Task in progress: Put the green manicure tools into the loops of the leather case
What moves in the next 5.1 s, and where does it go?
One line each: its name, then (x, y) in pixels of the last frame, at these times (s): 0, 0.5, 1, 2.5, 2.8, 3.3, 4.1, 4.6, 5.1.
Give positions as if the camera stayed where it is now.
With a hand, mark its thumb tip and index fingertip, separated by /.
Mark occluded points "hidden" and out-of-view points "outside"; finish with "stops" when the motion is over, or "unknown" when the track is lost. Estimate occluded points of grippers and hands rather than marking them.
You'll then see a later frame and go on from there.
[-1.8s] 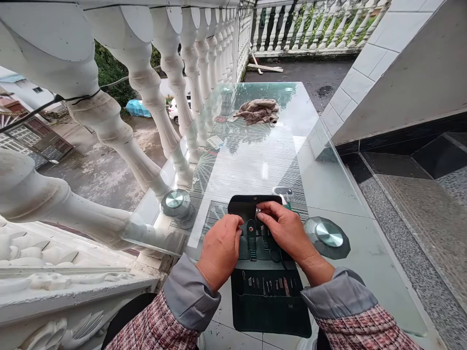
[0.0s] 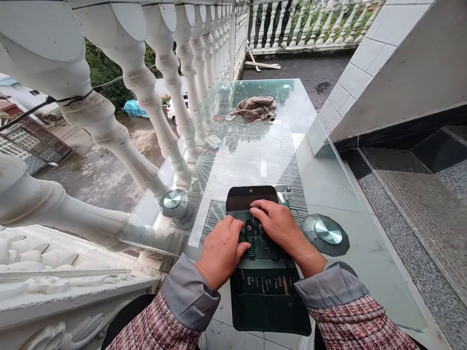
green nail clipper: (255, 220) (255, 221) (257, 222) (256, 223) (260, 218) (270, 215) (276, 219) stops
left hand: (245, 245)/(243, 234) (246, 245)/(243, 234) (246, 245)/(243, 234) (246, 245)/(245, 233) (233, 242)/(240, 228) (236, 239)/(239, 235) (264, 255)/(265, 253) (269, 268)/(272, 260) (271, 279)/(276, 270)
right hand: (253, 209)/(248, 208) (253, 209)/(248, 209) (255, 210)/(248, 210) (254, 210)/(248, 211) (259, 207)/(254, 207) (274, 204)/(272, 202) (281, 207)/(279, 205) stops

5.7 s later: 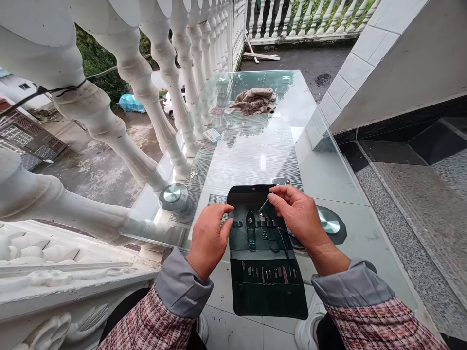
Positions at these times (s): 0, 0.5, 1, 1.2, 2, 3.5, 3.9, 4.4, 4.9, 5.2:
green nail clipper: (263, 205) (260, 206) (257, 211) (256, 211) (256, 213) (241, 218) (241, 219) stops
left hand: (230, 220)/(234, 212) (236, 238)/(240, 217) (238, 238)/(244, 215) (237, 239)/(242, 214) (238, 243)/(241, 216) (240, 245)/(241, 221) stops
right hand: (268, 195)/(268, 193) (262, 194)/(264, 194) (257, 201)/(254, 201) (255, 201)/(251, 201) (255, 204)/(251, 206) (241, 204)/(237, 204) (241, 204)/(236, 206) (240, 206)/(236, 210) (239, 205)/(238, 214) (237, 203)/(242, 219)

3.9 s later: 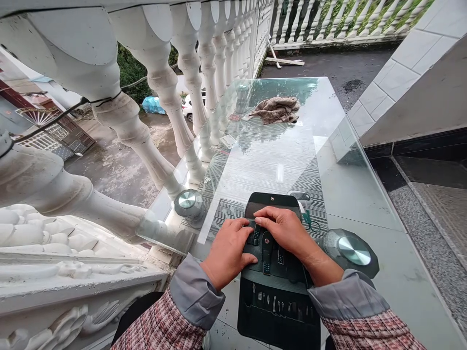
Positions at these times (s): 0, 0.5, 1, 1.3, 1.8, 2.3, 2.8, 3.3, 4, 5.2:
left hand: (255, 262)/(256, 235) (255, 261)/(258, 235) (256, 261)/(258, 235) (256, 264)/(258, 233) (256, 265)/(257, 234) (257, 265)/(256, 234) (252, 258)/(258, 228) (254, 257)/(262, 228) stops
right hand: (258, 218)/(252, 219) (257, 220)/(252, 223) (256, 219)/(253, 228) (254, 217)/(258, 235) (258, 216)/(248, 220) (259, 215)/(251, 221) (342, 196)/(340, 189) (309, 216)/(307, 217) (320, 222)/(314, 221) (347, 227)/(340, 225)

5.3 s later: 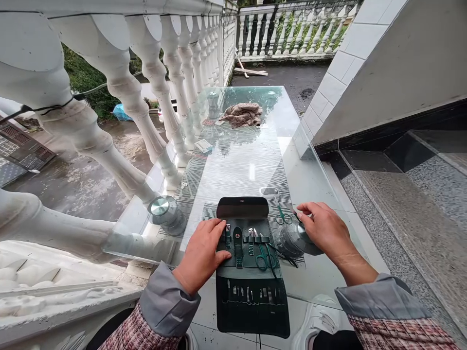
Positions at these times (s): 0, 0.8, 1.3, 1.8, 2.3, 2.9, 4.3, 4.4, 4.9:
small green scissors: (282, 216) (289, 225) (299, 230) hidden hidden (247, 263) (251, 270) stops
left hand: (225, 253)/(232, 224) (227, 255)/(230, 224) (229, 255)/(232, 225) (250, 254)/(248, 233) (249, 252)/(251, 249) (245, 247)/(246, 242) (234, 237)/(231, 225) stops
right hand: (300, 213)/(297, 212) (300, 227)/(292, 226) (307, 233)/(303, 228) (271, 252)/(267, 247) (251, 256)/(248, 257) (265, 277)/(254, 262) (263, 296)/(245, 284) (261, 294)/(245, 284) (255, 282)/(245, 275)

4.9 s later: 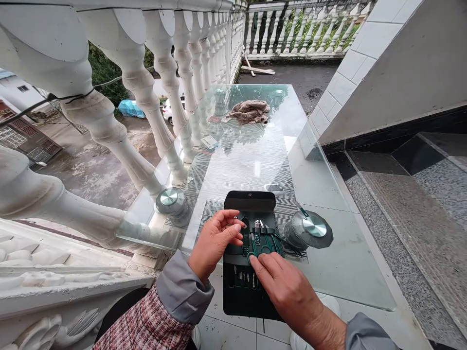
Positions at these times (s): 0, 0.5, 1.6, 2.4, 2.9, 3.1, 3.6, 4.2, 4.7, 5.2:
small green scissors: (255, 253) (255, 245) (254, 242) (259, 241) (260, 241) (258, 241) (258, 243) stops
green-handled nail file: (303, 210) (303, 210) (303, 210) (303, 210) (303, 210) (303, 210) (302, 208) (300, 207) (315, 219) (349, 219)
left hand: (243, 225)/(240, 215) (242, 226)/(239, 215) (243, 226)/(240, 216) (257, 252)/(257, 256) (253, 253)/(255, 259) (251, 253)/(254, 259) (253, 252)/(259, 257) (225, 214)/(229, 211) (231, 218)/(235, 214) (234, 218)/(237, 214)
right hand: (261, 266)/(251, 260) (266, 253)/(262, 265) (266, 225)/(256, 215) (273, 239)/(272, 237) (275, 240)/(267, 231) (267, 233)/(257, 218) (285, 216)/(279, 204) (306, 211)/(304, 213) (320, 220)/(318, 223) (360, 226)/(360, 226)

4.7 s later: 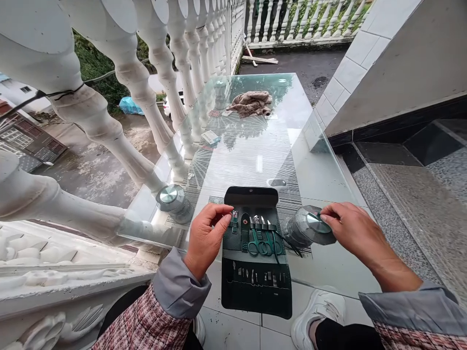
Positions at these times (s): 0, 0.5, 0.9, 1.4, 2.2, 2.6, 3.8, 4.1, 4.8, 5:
dark green leather manicure case: (254, 252) (254, 252) (254, 252) (254, 252) (252, 234) (251, 223) stops
small green scissors: (257, 243) (257, 243) (257, 243) (257, 243) (252, 223) (251, 215) stops
green-handled nail file: (320, 215) (356, 214) (352, 203) (310, 243) (238, 311) (237, 306) (224, 215) (221, 202) (223, 197) (223, 197)
left hand: (230, 216)/(234, 211) (233, 216)/(237, 211) (237, 220)/(242, 218) (242, 227)/(248, 226) (244, 229)/(249, 227) (240, 225)/(247, 226) (220, 211)/(216, 219) (215, 199)/(214, 204) (220, 193)/(218, 196) (220, 192)/(222, 192)
right hand: (324, 216)/(323, 219) (367, 221)/(368, 221) (366, 215)/(357, 205) outside (258, 323)/(242, 322) (257, 313)/(242, 319) (265, 220)/(263, 214) (254, 227)/(252, 218) (255, 233)/(251, 227) (251, 234)/(248, 229)

